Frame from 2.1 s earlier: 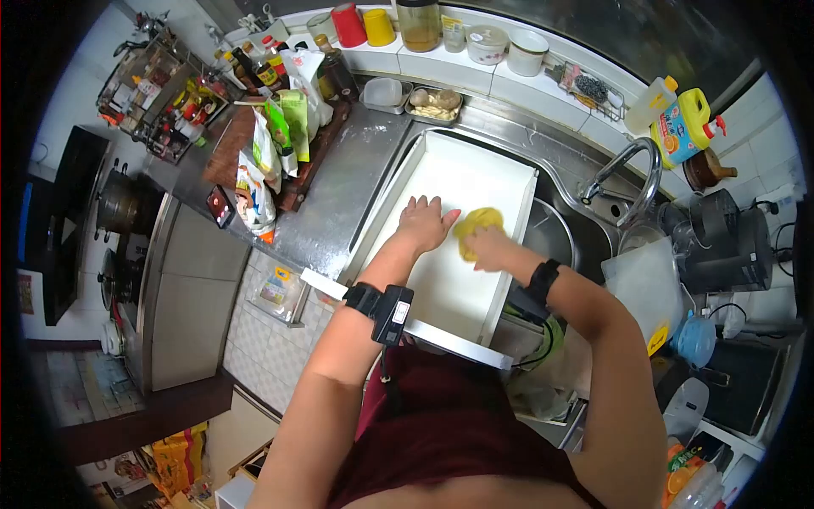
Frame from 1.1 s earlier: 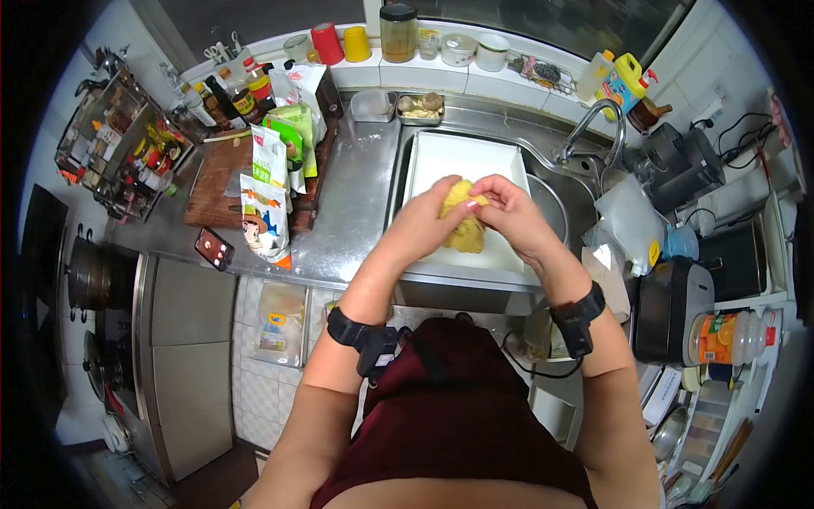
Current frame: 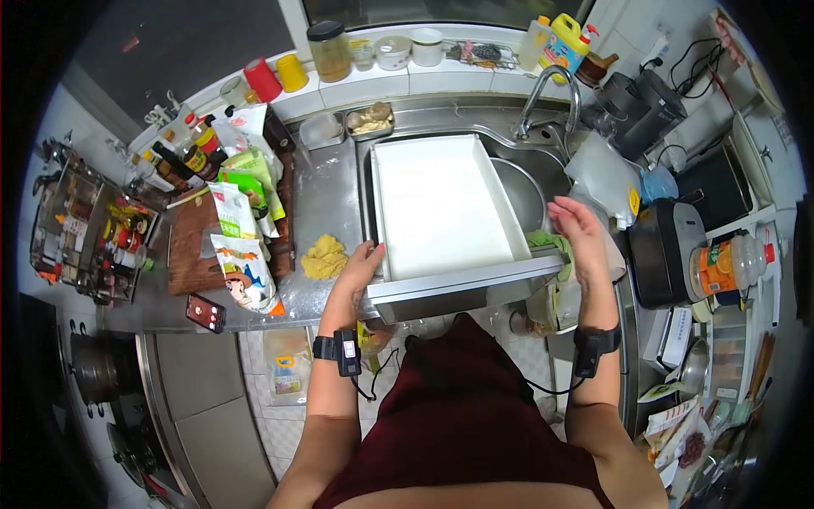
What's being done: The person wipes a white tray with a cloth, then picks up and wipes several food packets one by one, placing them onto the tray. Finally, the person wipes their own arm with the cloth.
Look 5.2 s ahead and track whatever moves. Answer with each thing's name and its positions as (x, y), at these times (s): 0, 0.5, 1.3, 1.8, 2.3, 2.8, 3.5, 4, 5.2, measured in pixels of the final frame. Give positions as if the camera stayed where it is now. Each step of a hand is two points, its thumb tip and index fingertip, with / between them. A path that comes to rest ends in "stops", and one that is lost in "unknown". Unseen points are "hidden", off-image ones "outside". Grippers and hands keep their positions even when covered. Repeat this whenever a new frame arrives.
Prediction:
yellow cloth: (324, 257) (324, 257) (324, 257) (323, 251) (317, 260) (311, 265) (255, 227) (273, 253) (313, 265)
white and orange packet with cartoon figure: (246, 274) (246, 274) (244, 267) (253, 263) (281, 279) (268, 288) (246, 292) (238, 229) (196, 267)
left hand: (382, 246)/(376, 244) (384, 245)/(373, 244) (270, 251)/(223, 254) (232, 258)/(211, 261) (252, 260)/(245, 260) (231, 271)/(235, 268) (198, 294)/(208, 268) (181, 299)/(207, 232) (134, 338)/(138, 266)
right hand: (562, 213)/(555, 200) (548, 206)/(537, 198) (333, 265)/(324, 259) (303, 284)/(297, 273) (304, 262)/(310, 258) (296, 253)/(299, 258) (233, 279)/(231, 250) (263, 342)/(245, 317) (302, 329)/(279, 301)

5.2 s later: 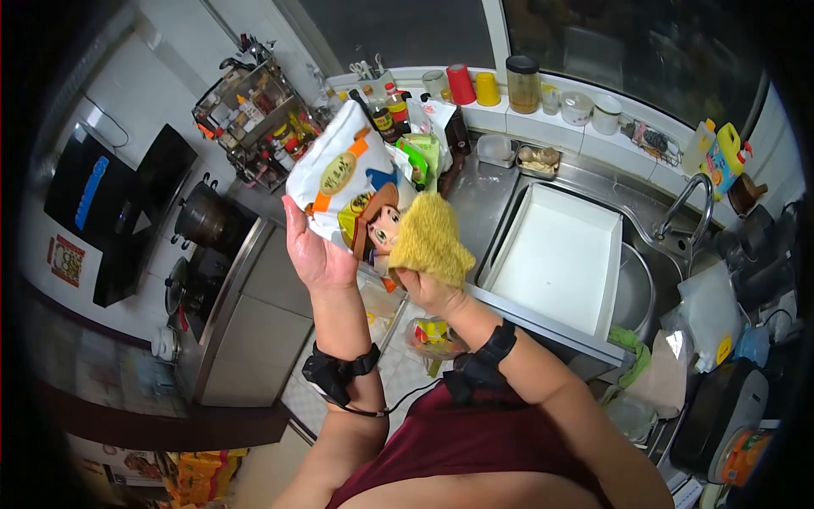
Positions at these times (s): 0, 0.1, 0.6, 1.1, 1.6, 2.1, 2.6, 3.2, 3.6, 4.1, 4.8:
yellow cloth: (430, 239) (424, 212) (451, 229) (454, 251) (424, 277) (455, 214) (459, 222) (388, 258) (377, 189) (432, 240) (445, 246)
white and orange packet with cartoon figure: (350, 188) (362, 189) (385, 219) (378, 229) (377, 265) (353, 219) (349, 212) (356, 198) (326, 207) (345, 222) (349, 223)
left hand: (285, 197)/(315, 162) (300, 202)/(327, 169) (322, 208)/(349, 181) (298, 217)/(316, 194) (297, 188)/(321, 173) (289, 236)/(315, 203) (284, 229)/(304, 197) (295, 223)/(324, 194) (312, 229)/(347, 196) (284, 227)/(309, 186) (291, 226)/(315, 197)
right hand: (394, 271)/(391, 242) (391, 241)/(388, 212) (461, 210)/(425, 202) (459, 214)/(431, 212) (433, 256)/(411, 238) (412, 243)/(419, 207) (471, 226)/(452, 199) (378, 319)/(362, 272) (340, 210)/(349, 203) (434, 206)/(428, 204) (442, 214)/(420, 213)

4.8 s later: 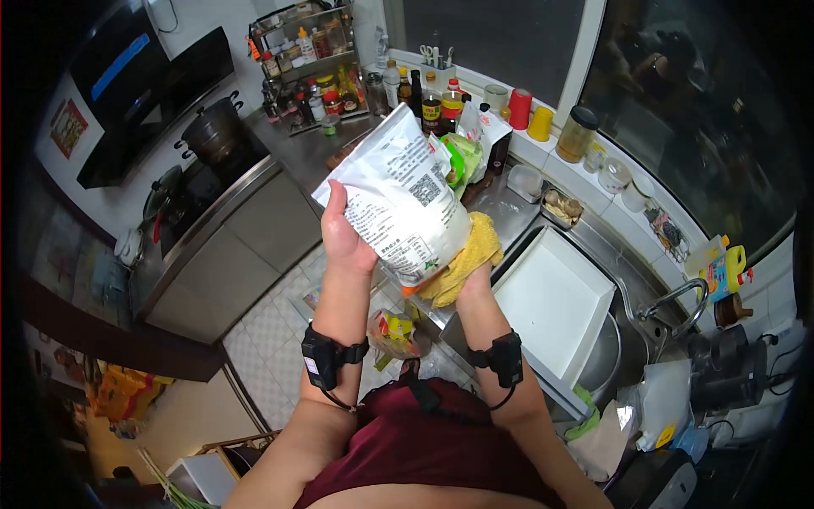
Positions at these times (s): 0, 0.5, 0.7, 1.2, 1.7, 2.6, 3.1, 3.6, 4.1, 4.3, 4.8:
yellow cloth: (466, 257) (471, 264) (443, 277) (462, 273) (408, 210) (440, 272) (468, 259) (397, 203) (442, 244) (465, 253) (457, 264)
white and orange packet with cartoon figure: (397, 201) (389, 200) (382, 195) (373, 199) (378, 169) (397, 203) (368, 170) (398, 150) (379, 197) (387, 197) (405, 193)
left hand: (335, 180)/(372, 161) (318, 182)/(358, 161) (311, 184)/(347, 160) (305, 188)/(342, 165) (350, 200)/(391, 175) (325, 178)/(310, 155) (318, 188)/(353, 162) (371, 223)/(390, 192) (330, 210)/(369, 191) (329, 204)/(366, 186) (345, 203)/(383, 186)
right hand: (477, 226)/(455, 217) (484, 224)/(457, 213) (448, 229)/(430, 220) (452, 250)/(449, 245) (379, 223)/(379, 205) (456, 243)/(433, 229) (466, 248)/(468, 230) (371, 222)/(381, 202) (471, 201)/(454, 209) (496, 211)/(466, 209) (482, 242)/(449, 226)

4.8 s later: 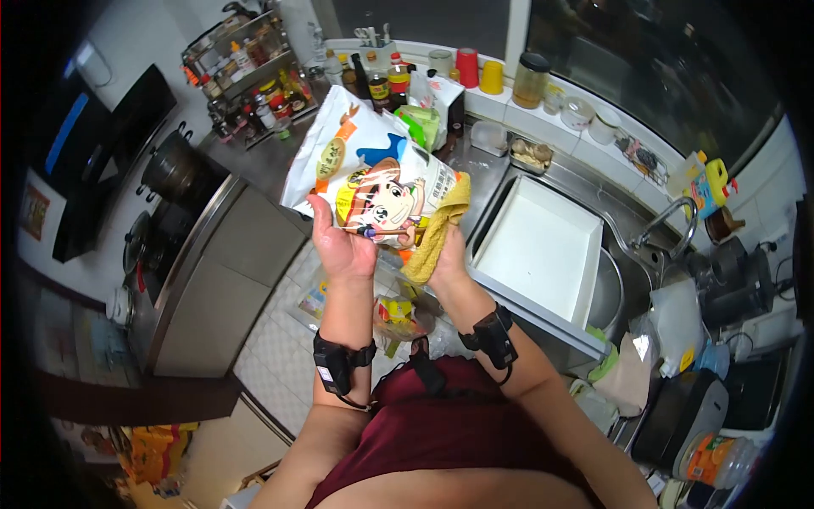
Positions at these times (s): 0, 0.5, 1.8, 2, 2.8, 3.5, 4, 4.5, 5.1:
yellow cloth: (438, 229) (456, 243) (594, 262) (594, 262) (572, 255) (485, 220) (403, 227) (422, 209) (407, 201)
white and orange packet with cartoon figure: (369, 172) (432, 154) (534, 209) stops
white and green corn starch packet: (393, 143) (393, 143) (393, 143) (393, 143) (393, 143) (393, 143) (393, 143) (386, 142) (370, 154)
left hand: (310, 194)/(344, 169) (385, 153)/(414, 137) (538, 190)/(545, 202) (542, 247)/(541, 252) (525, 268)/(525, 267) (432, 273)/(431, 267) (406, 270)/(417, 249) (417, 157)/(380, 129) (362, 139)/(361, 135)
right hand: (458, 201)/(421, 193) (467, 209)/(449, 201) (618, 246)/(599, 246) (618, 246)/(599, 247) (586, 239)/(574, 249) (501, 196)/(487, 205) (407, 208)/(403, 220) (431, 188)/(425, 192) (422, 182)/(413, 185)

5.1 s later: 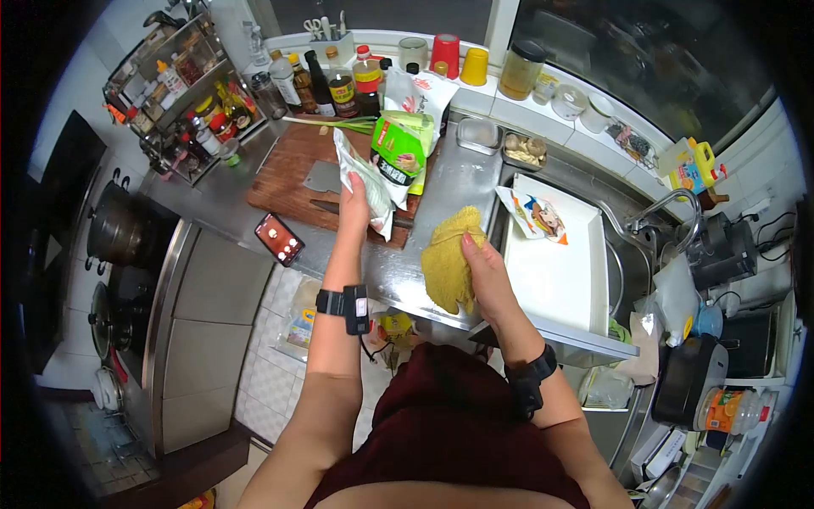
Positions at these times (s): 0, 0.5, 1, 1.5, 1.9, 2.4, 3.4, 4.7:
yellow cloth: (449, 260) (398, 231) (405, 174) (395, 194) (395, 221) (436, 232) (439, 248) (464, 264)
white and green corn starch packet: (365, 186) (384, 178) (377, 231) (379, 254) (382, 275) (399, 276) (375, 227) (352, 207)
left hand: (356, 170)/(347, 160) (361, 223)/(387, 207) (356, 237)/(387, 209) (358, 237)/(381, 212) (362, 252)/(381, 222) (386, 252)/(414, 234) (312, 242)/(355, 201) (302, 225)/(340, 176)
right hand: (468, 236)/(449, 235) (377, 283)/(374, 246) (408, 178)/(401, 166) (394, 225)/(381, 194) (389, 236)/(379, 213) (430, 200)/(426, 179) (436, 219)/(423, 206) (490, 235)/(469, 228)

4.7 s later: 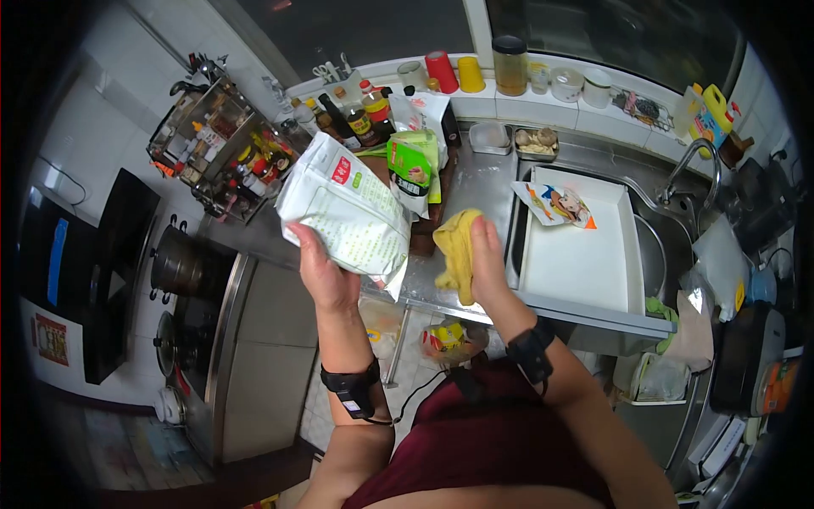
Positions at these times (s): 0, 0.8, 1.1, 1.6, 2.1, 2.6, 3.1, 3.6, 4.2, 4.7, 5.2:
yellow cloth: (457, 251) (346, 207) (360, 235) (343, 200) (385, 216) (394, 212) (438, 197) (358, 216) (407, 222) (376, 223) (409, 257)
white and green corn starch packet: (347, 214) (332, 191) (346, 200) (346, 213) (362, 224) (363, 229) (378, 245) (343, 193) (342, 227) (328, 194) (318, 211)
left hand: (290, 224)/(321, 188) (294, 236)/(339, 194) (288, 253)/(343, 202) (298, 251)/(338, 198) (286, 246)/(341, 176) (328, 230)/(324, 184) (312, 219)/(353, 200) (309, 222)/(357, 197) (284, 222)/(319, 184) (291, 214)/(324, 178) (261, 224)/(284, 186)
right hand: (473, 219)/(457, 218) (347, 261)/(338, 235) (365, 282)/(354, 262) (336, 251)/(334, 217) (364, 260)/(370, 217) (381, 224)/(377, 207) (418, 192)/(415, 172) (340, 273)/(343, 236) (410, 227)/(410, 205) (365, 281)/(359, 262) (404, 293)/(398, 285)

